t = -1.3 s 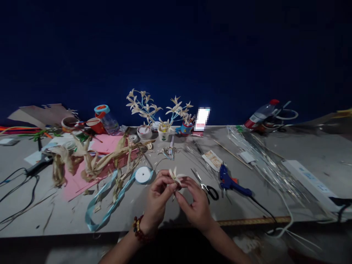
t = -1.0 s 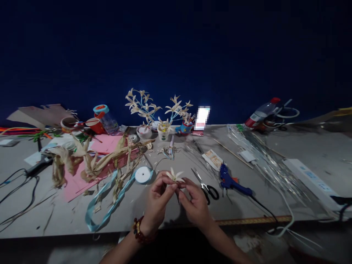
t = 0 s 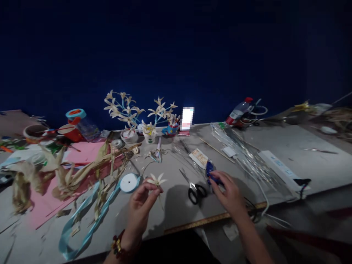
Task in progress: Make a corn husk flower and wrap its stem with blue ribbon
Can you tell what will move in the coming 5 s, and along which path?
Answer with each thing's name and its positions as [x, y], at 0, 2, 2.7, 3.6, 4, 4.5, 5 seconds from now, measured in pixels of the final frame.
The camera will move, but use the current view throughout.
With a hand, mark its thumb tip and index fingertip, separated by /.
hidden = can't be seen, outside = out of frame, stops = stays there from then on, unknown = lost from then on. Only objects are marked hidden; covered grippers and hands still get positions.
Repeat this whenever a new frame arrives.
blue hot glue gun: [211, 172] [194, 209] [191, 209] [190, 210] [189, 209] [190, 209] [207, 173]
right hand: [212, 182]/[209, 175] [191, 210]/[188, 198] [191, 205]/[190, 200] [193, 201]/[190, 203] [193, 200]/[190, 203] [192, 204]/[190, 200] [211, 179]/[209, 171]

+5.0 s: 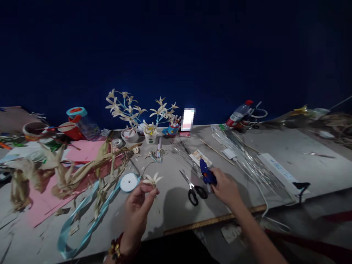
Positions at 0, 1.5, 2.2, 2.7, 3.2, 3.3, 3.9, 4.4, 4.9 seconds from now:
corn husk flower: [153, 181] [156, 172] [146, 177] [137, 177] [157, 178] [159, 179] [165, 180] stops
small corn husk petal: hidden [166, 176] [163, 172] [161, 170] stops
left hand: [154, 189]/[152, 192] [157, 180]/[156, 183] [149, 185]/[147, 187] [140, 184]/[139, 186] [158, 186]/[156, 188] [161, 188]/[159, 190] [166, 189]/[165, 192] stops
right hand: [211, 180]/[208, 172] [166, 179]/[169, 180] [173, 166]/[175, 170] [161, 159]/[158, 161] [171, 188]/[174, 183] [172, 189]/[175, 181] [177, 187]/[175, 189] [172, 182]/[170, 185] [171, 182]/[167, 185]

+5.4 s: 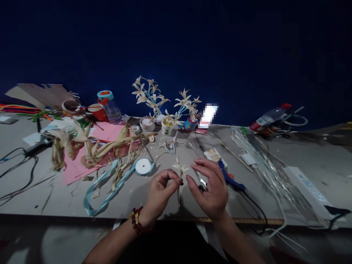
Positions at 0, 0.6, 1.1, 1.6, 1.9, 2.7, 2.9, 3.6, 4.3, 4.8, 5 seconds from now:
corn husk flower: [180, 171] [186, 182] [188, 182] [186, 177] [185, 176] [181, 172] stops
left hand: [180, 178]/[178, 181] [182, 183]/[183, 187] [181, 184]/[185, 187] [182, 181]/[182, 186] [182, 180]/[181, 187] [182, 180]/[179, 182] [183, 180]/[179, 184] stops
right hand: [190, 175]/[191, 168] [189, 184]/[189, 184] [188, 184]/[190, 185] [192, 183]/[192, 182] [189, 179]/[188, 181] [192, 177]/[190, 177] [198, 174]/[191, 176] [191, 179]/[192, 177] [185, 181]/[184, 178] [193, 180]/[191, 187] [205, 179]/[204, 192]

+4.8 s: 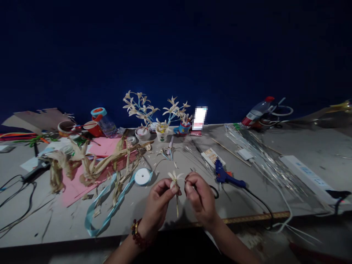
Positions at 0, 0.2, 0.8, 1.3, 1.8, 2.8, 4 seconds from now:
right hand: [188, 184]/[187, 191] [199, 181]/[200, 195] [181, 185]/[180, 183] [186, 186]/[184, 192] [184, 183]/[181, 184] [196, 178]/[195, 186] [200, 175]/[199, 181]

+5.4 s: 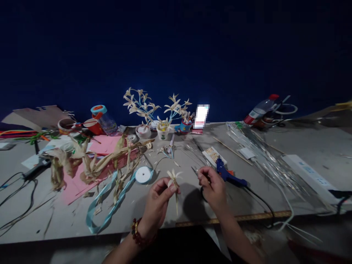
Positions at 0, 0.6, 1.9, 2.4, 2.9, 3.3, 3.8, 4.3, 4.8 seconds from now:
corn husk flower: [174, 179] [179, 181] [181, 182] [175, 178] [175, 179] [146, 185] [110, 196] [61, 212] [159, 184]
left hand: [176, 186]/[173, 189] [180, 188]/[178, 188] [182, 189]/[180, 192] [178, 184]/[177, 190] [177, 185]/[175, 188] [144, 188]/[143, 196] unknown
right hand: [200, 173]/[199, 176] [185, 183]/[182, 182] [183, 186]/[185, 188] [195, 192]/[198, 197] [195, 171]/[196, 174] [193, 172]/[192, 174] [194, 172]/[192, 174] [193, 173]/[193, 176] [189, 177]/[188, 179]

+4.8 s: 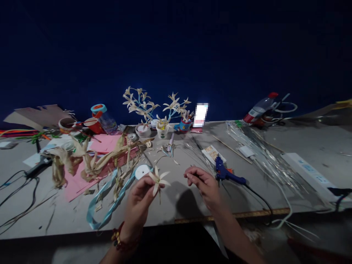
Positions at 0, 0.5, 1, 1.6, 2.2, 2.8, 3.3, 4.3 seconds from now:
corn husk flower: [158, 181] [174, 176] [178, 182] [181, 183] [179, 181] [177, 177] [175, 176] [168, 171]
left hand: [156, 185]/[155, 185] [173, 182]/[174, 183] [177, 188]/[175, 192] [181, 190]/[177, 193] [179, 187]/[176, 189] [176, 184]/[176, 186] [174, 183]/[174, 185] [169, 176]/[167, 178]
right hand: [187, 174]/[186, 176] [184, 181]/[186, 183] [182, 179]/[189, 184] [183, 181]/[190, 178] [186, 181]/[191, 180] [183, 181]/[185, 182] [182, 181]/[183, 183] [188, 179]/[188, 182]

